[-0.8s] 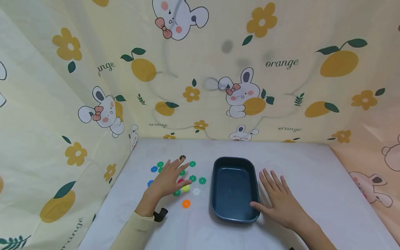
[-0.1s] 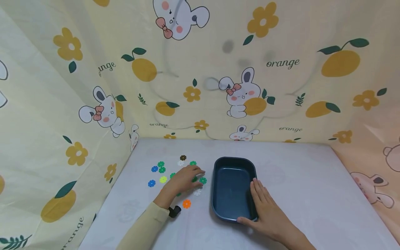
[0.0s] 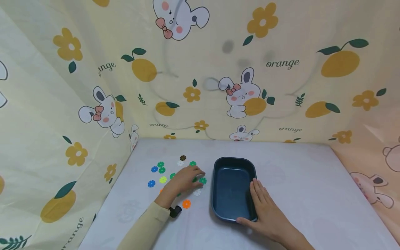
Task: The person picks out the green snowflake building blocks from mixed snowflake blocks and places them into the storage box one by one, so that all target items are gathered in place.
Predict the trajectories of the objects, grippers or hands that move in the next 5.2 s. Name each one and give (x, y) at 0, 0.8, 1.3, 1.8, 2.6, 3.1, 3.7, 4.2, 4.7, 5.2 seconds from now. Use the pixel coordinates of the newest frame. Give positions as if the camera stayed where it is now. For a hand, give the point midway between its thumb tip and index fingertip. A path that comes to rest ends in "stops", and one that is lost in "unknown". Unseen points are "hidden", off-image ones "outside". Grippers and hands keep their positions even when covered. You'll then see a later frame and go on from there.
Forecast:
green snowflake block: (203, 181) (202, 182) (202, 181) (206, 173) (235, 193) (239, 205) (241, 209) stops
left hand: (207, 180) (206, 182) (206, 180) (210, 172) (238, 189) (244, 201) (245, 200) (223, 178) (201, 174) (197, 180)

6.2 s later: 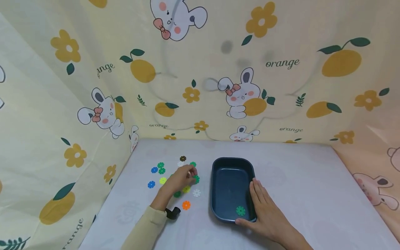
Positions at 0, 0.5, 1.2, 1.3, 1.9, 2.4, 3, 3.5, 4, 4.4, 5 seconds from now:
green snowflake block: (196, 179) (209, 174) (235, 191) (236, 194) (239, 198) stops
left hand: (200, 178) (213, 173) (238, 188) (240, 190) (243, 195) (233, 181) (204, 162) (198, 164) stops

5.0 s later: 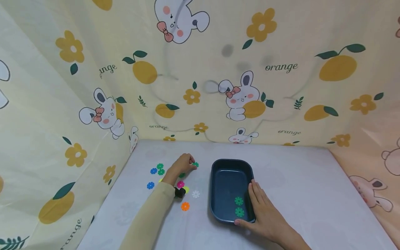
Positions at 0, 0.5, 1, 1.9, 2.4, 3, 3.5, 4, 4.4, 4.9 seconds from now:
green snowflake block: (196, 165) (199, 163) (217, 165) (238, 188) (239, 190) stops
left hand: (199, 165) (202, 162) (220, 163) (240, 184) (241, 186) (225, 171) (198, 169) (186, 174) stops

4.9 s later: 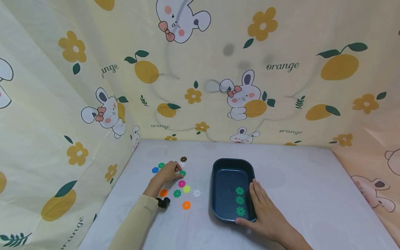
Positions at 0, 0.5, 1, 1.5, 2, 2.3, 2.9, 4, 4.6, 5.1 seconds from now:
green snowflake block: (182, 174) (183, 173) (194, 169) (217, 167) (232, 174) (235, 177) (238, 180) stops
left hand: (186, 174) (186, 173) (197, 167) (220, 166) (234, 172) (237, 175) (241, 178) (212, 169) (186, 183) (181, 192)

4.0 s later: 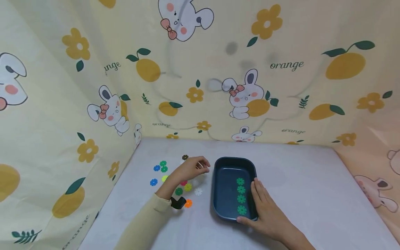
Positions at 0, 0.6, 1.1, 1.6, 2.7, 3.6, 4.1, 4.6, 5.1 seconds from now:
green snowflake block: (179, 191) (179, 191) (179, 191) (179, 190) (218, 187) (231, 204) stops
left hand: (213, 169) (187, 182) (183, 191) (184, 190) (221, 184) (236, 199) (237, 201) (225, 185) (197, 174)

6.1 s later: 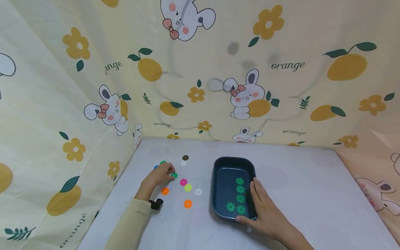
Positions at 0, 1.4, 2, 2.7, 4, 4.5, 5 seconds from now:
green snowflake block: (174, 176) (209, 176) (229, 186) (231, 196) stops
left hand: (178, 176) (214, 174) (234, 184) (237, 192) (188, 166) (169, 169) (167, 170)

